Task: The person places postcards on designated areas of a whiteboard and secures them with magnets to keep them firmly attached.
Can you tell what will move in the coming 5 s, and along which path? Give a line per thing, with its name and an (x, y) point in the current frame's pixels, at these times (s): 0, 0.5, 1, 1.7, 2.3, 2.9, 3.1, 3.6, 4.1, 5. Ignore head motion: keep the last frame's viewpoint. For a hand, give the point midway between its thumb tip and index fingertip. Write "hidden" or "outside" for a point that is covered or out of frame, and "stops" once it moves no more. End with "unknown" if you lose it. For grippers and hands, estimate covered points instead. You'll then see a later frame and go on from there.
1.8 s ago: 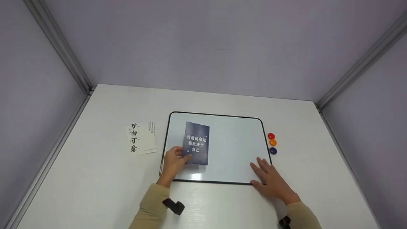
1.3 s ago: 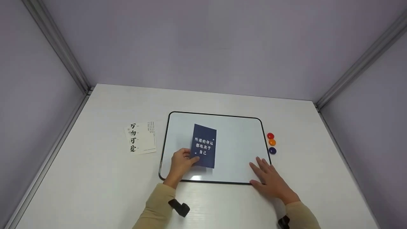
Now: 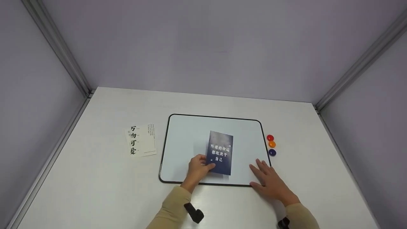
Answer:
dark blue postcard: (219, 153) (225, 153) (227, 154) (228, 158) (231, 159) (232, 160) (232, 160) (233, 162) stops
left hand: (212, 161) (217, 161) (220, 163) (222, 166) (222, 168) (225, 169) (226, 169) (227, 168) (227, 168) (224, 166)

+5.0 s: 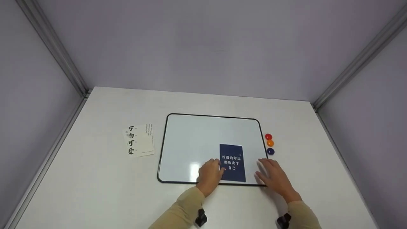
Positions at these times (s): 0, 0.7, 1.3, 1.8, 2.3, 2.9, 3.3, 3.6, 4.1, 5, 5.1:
dark blue postcard: (232, 163) (232, 163) (232, 163) (233, 163) (234, 163) (239, 164) (241, 164) (242, 163) (244, 163) stops
left hand: (222, 165) (231, 173) (233, 177) (232, 179) (234, 179) (239, 180) unknown
right hand: (257, 165) (267, 159) (270, 155) (271, 153) (272, 151) stops

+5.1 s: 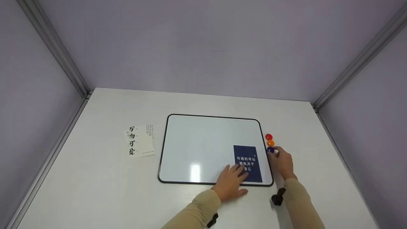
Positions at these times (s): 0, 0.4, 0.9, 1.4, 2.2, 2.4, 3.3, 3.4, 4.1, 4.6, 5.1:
round blue magnet: (270, 150) (269, 148) (265, 147) (262, 146) (255, 145) (254, 144) (249, 144) stops
right hand: (270, 149) (269, 148) (266, 146) (262, 146) (256, 144) (254, 144) (249, 144) stops

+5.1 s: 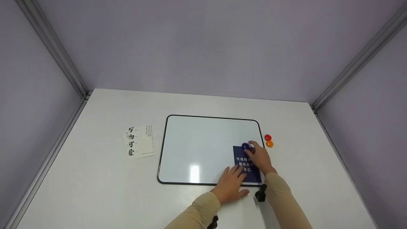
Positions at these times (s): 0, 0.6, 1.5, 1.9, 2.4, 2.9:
left hand: (247, 180) (246, 180) (241, 174) unknown
right hand: (247, 145) (248, 148) (248, 155) (252, 160) (254, 165) (253, 171)

